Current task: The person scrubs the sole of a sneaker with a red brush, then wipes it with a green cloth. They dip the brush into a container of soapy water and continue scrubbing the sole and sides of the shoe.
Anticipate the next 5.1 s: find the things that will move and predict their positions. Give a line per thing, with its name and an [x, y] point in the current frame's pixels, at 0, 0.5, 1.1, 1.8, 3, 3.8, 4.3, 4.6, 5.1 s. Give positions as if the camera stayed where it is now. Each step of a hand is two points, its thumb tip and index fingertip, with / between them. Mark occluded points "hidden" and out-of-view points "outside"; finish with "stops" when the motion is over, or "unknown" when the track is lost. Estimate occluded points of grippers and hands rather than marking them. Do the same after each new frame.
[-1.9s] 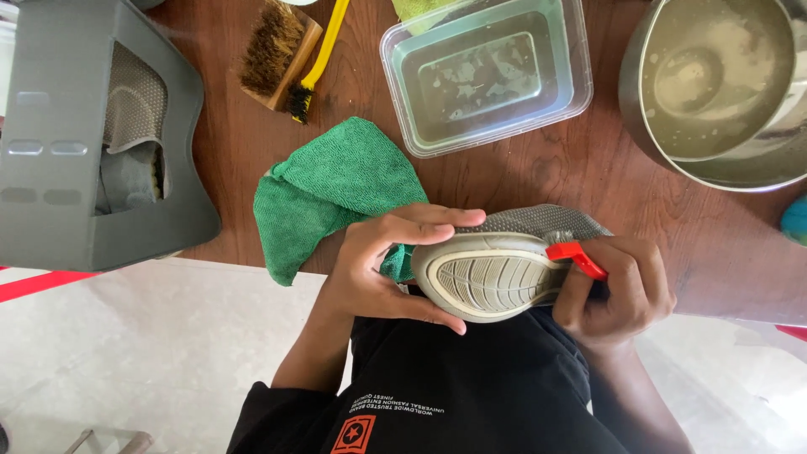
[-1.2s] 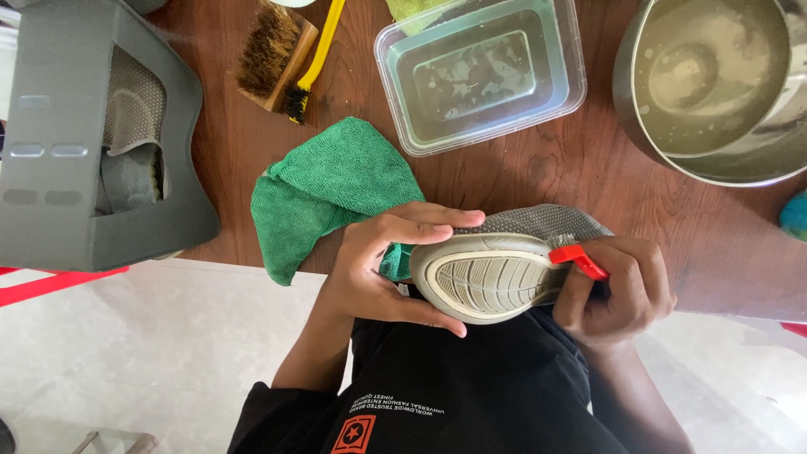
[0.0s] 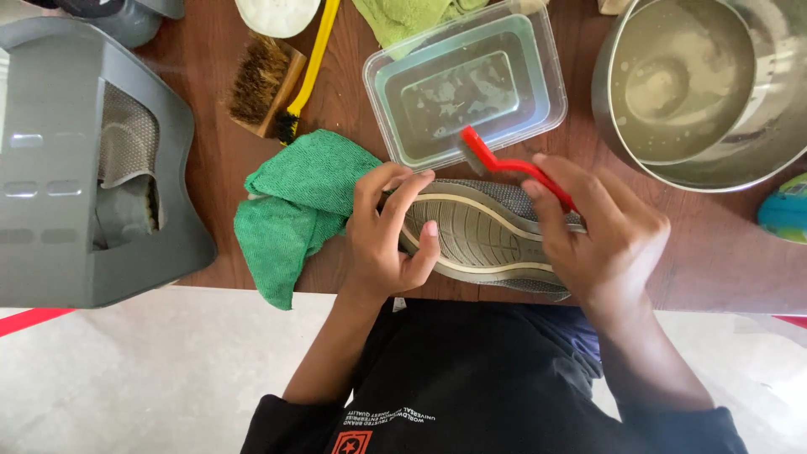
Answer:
grey mesh sneaker: [485, 236] [483, 225] [489, 219] [491, 222] [494, 239] [500, 247] stops
red brush: [532, 172] [510, 144] [505, 144] [554, 149] [556, 207] [549, 245] [555, 240] [544, 236] [553, 231]
left hand: [430, 219]/[429, 177] [424, 207]/[434, 178] [428, 197]/[436, 175] [429, 203]/[439, 178] [481, 255]/[451, 187] [495, 299]/[456, 202] stops
right hand: [531, 179]/[542, 160] [528, 166]/[523, 147] [525, 160]/[515, 142] [569, 187]/[575, 159] [577, 220]/[571, 201] [562, 252]/[545, 241] [562, 252]/[553, 246] [545, 249]/[545, 246] [563, 247]/[546, 226]

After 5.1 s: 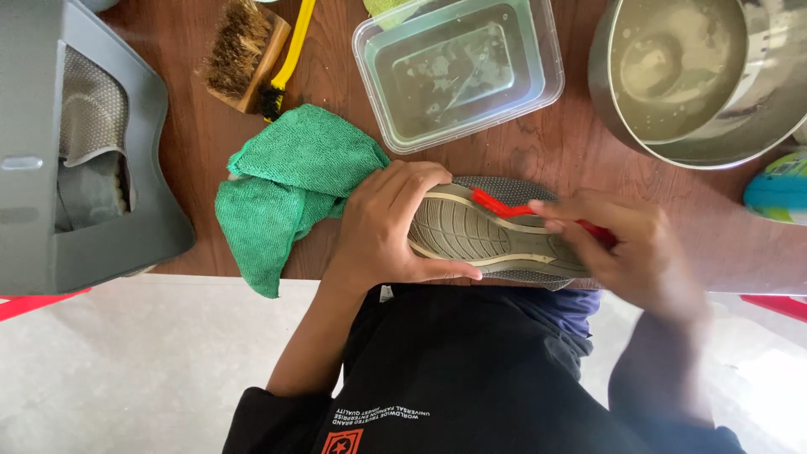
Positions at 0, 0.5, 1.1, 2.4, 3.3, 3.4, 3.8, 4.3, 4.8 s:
red brush: [545, 212] [562, 215] [540, 209] [562, 224] [547, 221] [550, 222] [545, 217] [529, 213] [544, 225]
right hand: [554, 229]/[537, 207] [569, 227]/[560, 221] [552, 219]/[539, 216] [572, 233]/[569, 233] [563, 230]/[539, 215] [565, 233]/[543, 220] [567, 228]/[540, 215] [551, 220]/[519, 210] [571, 235]/[539, 220]

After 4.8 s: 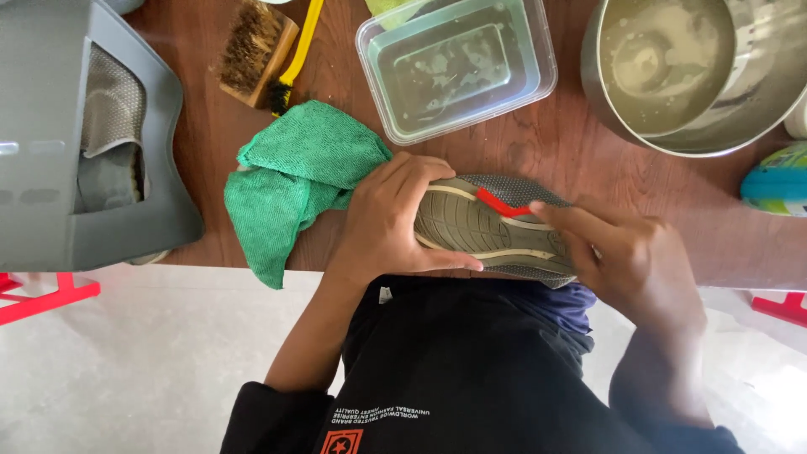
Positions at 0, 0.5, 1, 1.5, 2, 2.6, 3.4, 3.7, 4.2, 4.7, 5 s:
grey mesh sneaker: [494, 224] [494, 227] [507, 227] [520, 218] [505, 197] [509, 198] [511, 199] [512, 200] [512, 201] stops
red brush: [545, 213] [541, 207] [606, 210] [579, 229] [549, 223] [538, 236] [536, 236] [521, 232] [518, 234] [527, 235] [520, 228]
left hand: [488, 268]/[450, 177] [490, 269]/[447, 180] [489, 258]/[449, 188] [492, 254]/[462, 194] [488, 246]/[457, 178] [486, 249]/[454, 189] [487, 247]/[451, 190] [487, 247]/[451, 191] [485, 251]/[452, 194] [483, 254]/[450, 199] [482, 258]/[448, 200]
right hand: [571, 223]/[539, 208] [554, 216]/[533, 201] [621, 222]/[614, 204] [586, 232]/[576, 219] [546, 217]/[542, 225] [534, 232]/[530, 235] [526, 227]/[529, 241] [509, 227]/[513, 233] [508, 230]/[511, 244] [507, 230]/[517, 243] [497, 222]/[509, 235]

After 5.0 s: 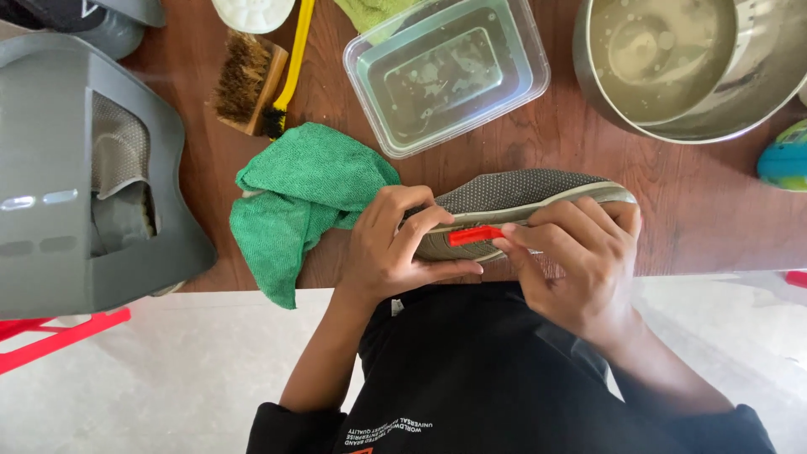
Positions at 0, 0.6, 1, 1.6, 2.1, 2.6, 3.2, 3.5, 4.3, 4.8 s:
grey mesh sneaker: [507, 212] [500, 214] [489, 214] [481, 219] [478, 226] [480, 231] [482, 231] stops
red brush: [522, 233] [537, 220] [538, 194] [547, 187] [527, 193] [536, 200] [529, 198] [528, 195] [524, 203] [522, 198]
left hand: [487, 267]/[446, 212] [484, 261]/[448, 200] [481, 263]/[444, 188] [479, 275]/[450, 183] [474, 281]/[451, 187] [472, 284]/[451, 189] [475, 284]/[451, 190] stops
right hand: [499, 229]/[512, 241] [523, 215]/[526, 213] [526, 201]/[537, 194] [554, 190]/[555, 190] [546, 185]/[526, 191] [568, 233]/[534, 206] [542, 196]/[522, 194] [545, 195]/[519, 192] [538, 203]/[516, 202] [532, 201]/[516, 199]

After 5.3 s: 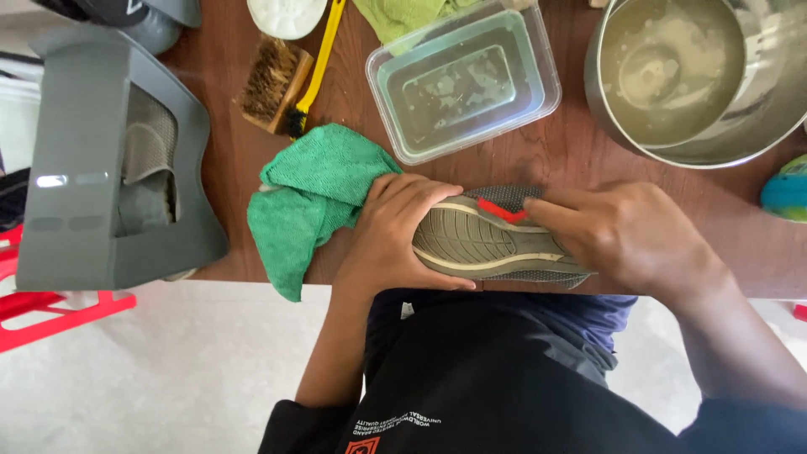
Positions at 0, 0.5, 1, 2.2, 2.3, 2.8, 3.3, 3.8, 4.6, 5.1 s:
grey mesh sneaker: [492, 235] [494, 233] [525, 210] [520, 210] [516, 211] [507, 210] [508, 206] [511, 209] [514, 210] [522, 216]
red brush: [540, 214] [544, 220] [634, 240] [636, 237] [671, 227] [601, 212] [650, 208] [613, 221] [655, 230] [722, 220]
left hand: [482, 289]/[459, 193] [486, 288]/[463, 191] [494, 260]/[484, 195] [513, 255]/[476, 188] [511, 254]/[476, 188] [510, 253]/[473, 188] [509, 256]/[472, 184] [510, 262]/[473, 186] [507, 258]/[474, 185] [506, 257]/[485, 191]
right hand: [557, 214]/[536, 215] [563, 216]/[550, 228] [629, 224]/[627, 224] [584, 205]/[584, 250] [630, 198]/[611, 235] [552, 194]/[552, 226] [606, 191]/[597, 227] [567, 206]/[564, 242] [617, 209]/[613, 246] [691, 208]/[685, 231]

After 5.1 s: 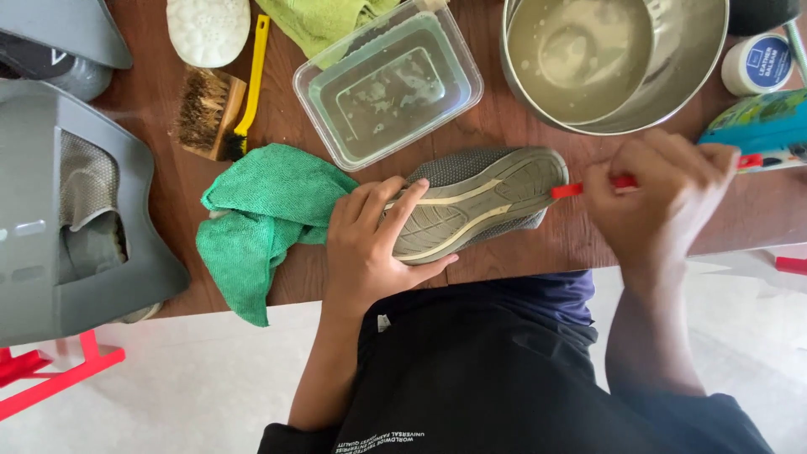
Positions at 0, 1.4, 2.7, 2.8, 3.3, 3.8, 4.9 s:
grey mesh sneaker: [464, 202] [451, 207] stops
red brush: [653, 178] [573, 180] [535, 194] [517, 202] [522, 197] [527, 194] [514, 203]
left hand: [458, 245]/[423, 183] [459, 263]/[418, 184] [452, 265]/[421, 184] stops
right hand: [625, 171]/[622, 194] [539, 181]/[542, 210] [491, 192]/[501, 214] [473, 202]/[483, 222] [478, 196]/[491, 215] [484, 192]/[490, 213] [469, 206]/[479, 225]

